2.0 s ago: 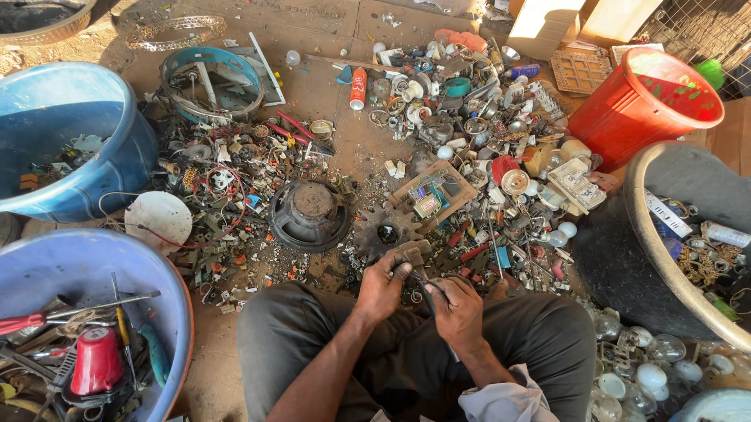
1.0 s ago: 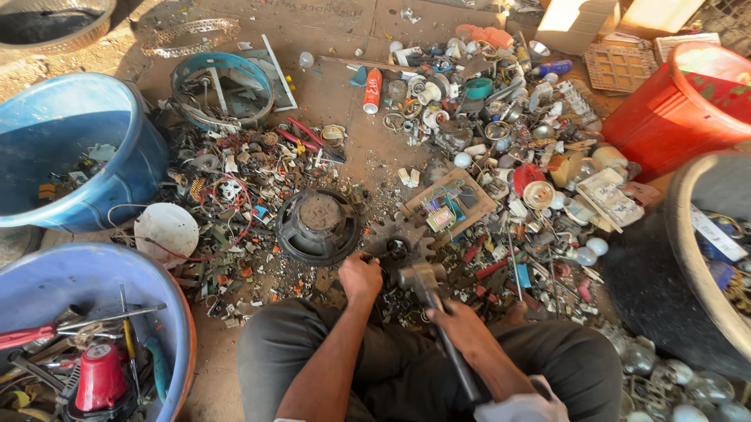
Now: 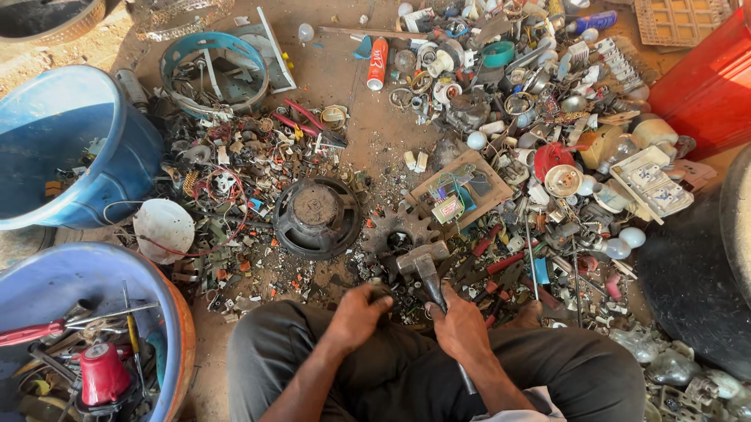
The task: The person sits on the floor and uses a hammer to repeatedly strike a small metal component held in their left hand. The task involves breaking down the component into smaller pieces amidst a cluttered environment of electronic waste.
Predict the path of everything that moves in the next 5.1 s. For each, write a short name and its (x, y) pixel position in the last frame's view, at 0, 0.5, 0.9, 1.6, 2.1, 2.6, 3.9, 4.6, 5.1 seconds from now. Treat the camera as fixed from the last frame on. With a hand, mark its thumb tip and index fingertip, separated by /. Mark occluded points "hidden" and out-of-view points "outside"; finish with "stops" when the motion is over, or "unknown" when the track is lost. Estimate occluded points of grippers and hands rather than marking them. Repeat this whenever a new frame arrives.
flat steel chisel: (378, 293) (351, 235) (366, 237) (339, 236) (367, 238) (370, 248) (360, 259) (362, 256) (365, 253)
left hand: (384, 294)/(378, 285) (370, 238)/(362, 240) (380, 243)/(371, 234) (336, 232)/(331, 215) (376, 248)/(373, 229) (380, 259)/(375, 235) (372, 266)/(366, 243) stops

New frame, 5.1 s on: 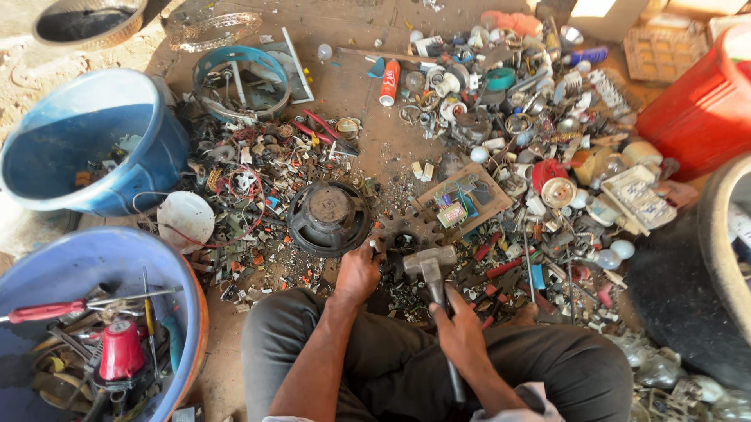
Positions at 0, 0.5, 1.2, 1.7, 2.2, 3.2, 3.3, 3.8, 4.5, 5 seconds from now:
metal-handled hammer: (439, 295) (416, 256) (413, 251) (421, 247) (458, 340) (438, 350) stops
flat steel chisel: (374, 247) (370, 241) hidden hidden (341, 236) (361, 265) (362, 265) (412, 304) (408, 341) (391, 327)
small dark metal component: (427, 207) (427, 207) (427, 207) (427, 207) (427, 207) (427, 207) (427, 227) outside hidden outside
left hand: (378, 255)/(379, 236) (374, 256)/(379, 238) (378, 261)/(383, 240) (378, 260)/(383, 243) (361, 237)/(357, 239) (384, 286)/(381, 275) (386, 286)/(385, 275) (435, 321)/(442, 319) (431, 354)/(435, 352) (414, 341)/(417, 339)
right hand: (432, 302)/(442, 281) (406, 272)/(420, 237) (405, 275)/(416, 238) (412, 267)/(421, 233) (440, 338)/(444, 337) (479, 247)/(479, 237) (476, 251)/(478, 241) (450, 335)/(449, 323) (445, 373)/(449, 358) (495, 353)/(488, 346)

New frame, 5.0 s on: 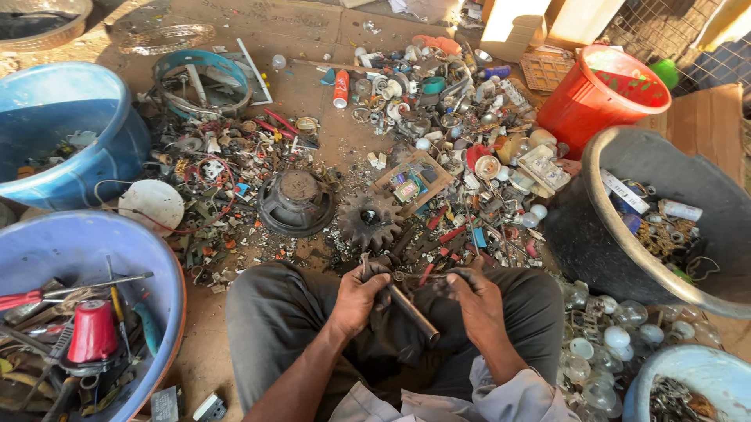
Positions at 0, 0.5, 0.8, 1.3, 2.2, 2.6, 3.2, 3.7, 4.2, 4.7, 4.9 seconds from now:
flat steel chisel: (366, 268) (382, 278) (387, 283) stops
small dark metal component: (383, 288) (396, 300) (407, 294) (408, 297) (410, 299) (408, 305) (411, 295) stops
left hand: (387, 276)/(390, 275) (402, 288)/(404, 288) stops
right hand: (452, 277)/(446, 275) (428, 287)/(424, 283) (422, 290)/(420, 284) (420, 291)/(417, 282) (418, 292)/(415, 285) (419, 296)/(416, 287) (421, 285)/(424, 279) (421, 285)/(427, 280) (424, 286)/(423, 279) stops

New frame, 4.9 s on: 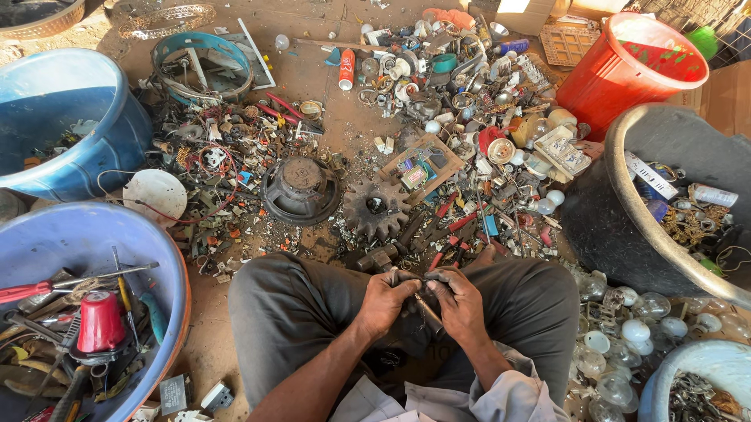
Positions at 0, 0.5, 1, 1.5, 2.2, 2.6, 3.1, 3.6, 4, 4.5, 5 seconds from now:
flat steel chisel: (394, 279) (397, 280) (401, 282) (393, 277) (386, 272) (388, 273) (391, 275) (387, 272) (383, 268) (381, 269) (341, 246)
small dark metal component: (419, 292) (420, 293) (422, 299) (415, 296) (406, 294) (409, 293) (411, 296) (412, 293) (410, 292) (412, 292) (370, 282)
left hand: (416, 282)/(417, 284) (420, 285)/(424, 285) (418, 288)/(424, 290) (414, 280)/(417, 284) (411, 277)/(412, 279) (409, 276)/(412, 279) (408, 277)/(411, 281) (406, 275)/(408, 278) (401, 269)/(403, 274) (402, 270)/(404, 273) (353, 244)/(354, 244)

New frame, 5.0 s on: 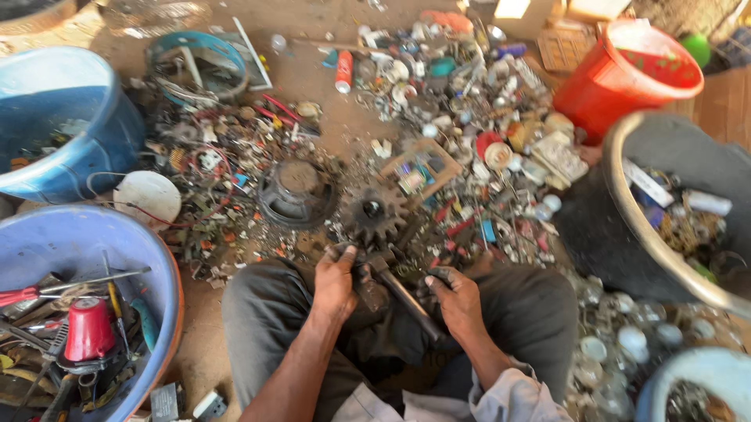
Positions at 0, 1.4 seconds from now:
flat steel chisel: (339, 252) (319, 256)
small dark metal component: (368, 288) (350, 260)
right hand: (429, 279)/(425, 274) (385, 279)/(383, 270)

